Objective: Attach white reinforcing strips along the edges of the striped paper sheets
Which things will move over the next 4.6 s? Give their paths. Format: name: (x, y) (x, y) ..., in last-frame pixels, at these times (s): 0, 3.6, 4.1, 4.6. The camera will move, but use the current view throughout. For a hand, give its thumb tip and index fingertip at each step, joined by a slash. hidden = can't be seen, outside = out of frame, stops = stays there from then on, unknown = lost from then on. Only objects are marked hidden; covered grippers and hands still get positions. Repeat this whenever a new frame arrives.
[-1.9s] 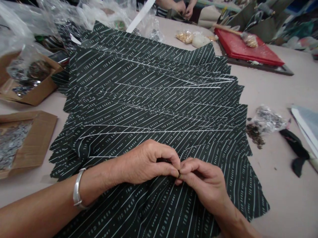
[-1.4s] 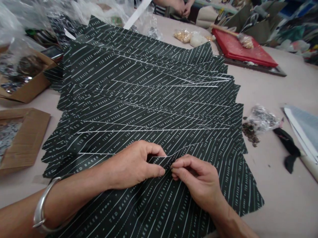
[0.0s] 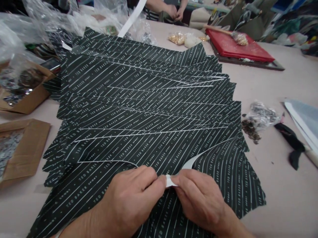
dark striped sheet with white edge strip: (159, 208) hidden hidden (124, 183)
right hand: (180, 184)/(173, 186) outside (7, 153)/(16, 157) outside

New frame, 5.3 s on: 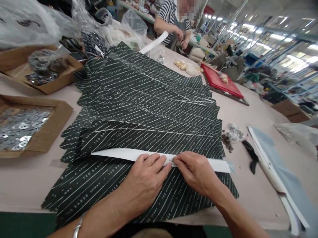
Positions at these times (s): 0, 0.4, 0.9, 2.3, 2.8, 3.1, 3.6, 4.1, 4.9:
dark striped sheet with white edge strip: (161, 195) (163, 193) (165, 194) (171, 190) (172, 190) (173, 190) (175, 190) (166, 192) (167, 195)
metal tool with white wrapped handle: (273, 177) (273, 177) (273, 177) (273, 177) (276, 169) (277, 165) (215, 157) (190, 153) (194, 155)
right hand: (177, 160)/(176, 166) (176, 159)/(177, 166) (176, 157)/(179, 163) (176, 156)/(171, 157) (263, 153)/(258, 151) (273, 163)/(277, 166) (239, 141)/(235, 145) (209, 137)/(205, 142) (216, 140)/(209, 145)

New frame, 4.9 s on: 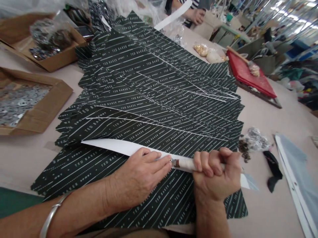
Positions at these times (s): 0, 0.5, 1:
dark striped sheet with white edge strip: (161, 202) (158, 202) (154, 202)
metal tool with white wrapped handle: (201, 166) (197, 173) (144, 159)
right hand: (235, 150)/(225, 155) (194, 164)/(177, 169) (147, 133)/(143, 145)

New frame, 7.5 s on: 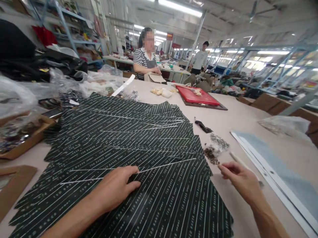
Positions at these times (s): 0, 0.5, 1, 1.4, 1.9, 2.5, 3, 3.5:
dark striped sheet with white edge strip: (139, 208) (135, 221) (133, 214) (134, 214) (133, 214) (134, 218) (137, 215) (139, 214)
small dark metal snap: (219, 166) (154, 176) (148, 182) (144, 182) (143, 184) hidden hidden hidden
left hand: (138, 179)/(139, 179) (137, 185)/(136, 184) (136, 188)/(138, 185) (138, 185)/(142, 185) (138, 186)/(142, 186) (139, 185)/(139, 190) (136, 193)/(136, 198) (131, 198)/(132, 210)
right hand: (219, 165)/(222, 168) (154, 177)/(154, 178) (149, 184)/(147, 183) (147, 183)/(144, 182) (146, 185)/(143, 184) (148, 184)/(147, 172) (149, 193)/(147, 198) (150, 200)/(145, 203)

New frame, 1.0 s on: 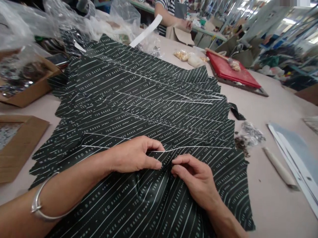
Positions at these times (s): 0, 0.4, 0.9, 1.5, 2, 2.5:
dark striped sheet with white edge strip: (157, 195) (157, 195) (156, 195) (158, 199) (162, 197) (163, 197)
left hand: (161, 168)/(161, 165) (162, 165)/(165, 165) (161, 166)/(165, 166) (162, 166)/(161, 170) (159, 173)/(159, 178) (154, 178)/(156, 190)
right hand: (174, 167)/(172, 164) (171, 165)/(169, 163) (169, 166)/(167, 165) (172, 165)/(172, 153) (174, 176)/(171, 180) (174, 183)/(168, 185)

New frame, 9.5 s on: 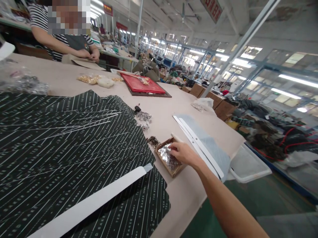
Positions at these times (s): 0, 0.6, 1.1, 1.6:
small silver washer: hidden (170, 151) (101, 181) outside
right hand: (170, 151)/(167, 151) (170, 151)/(170, 155) (96, 184)/(104, 185) outside

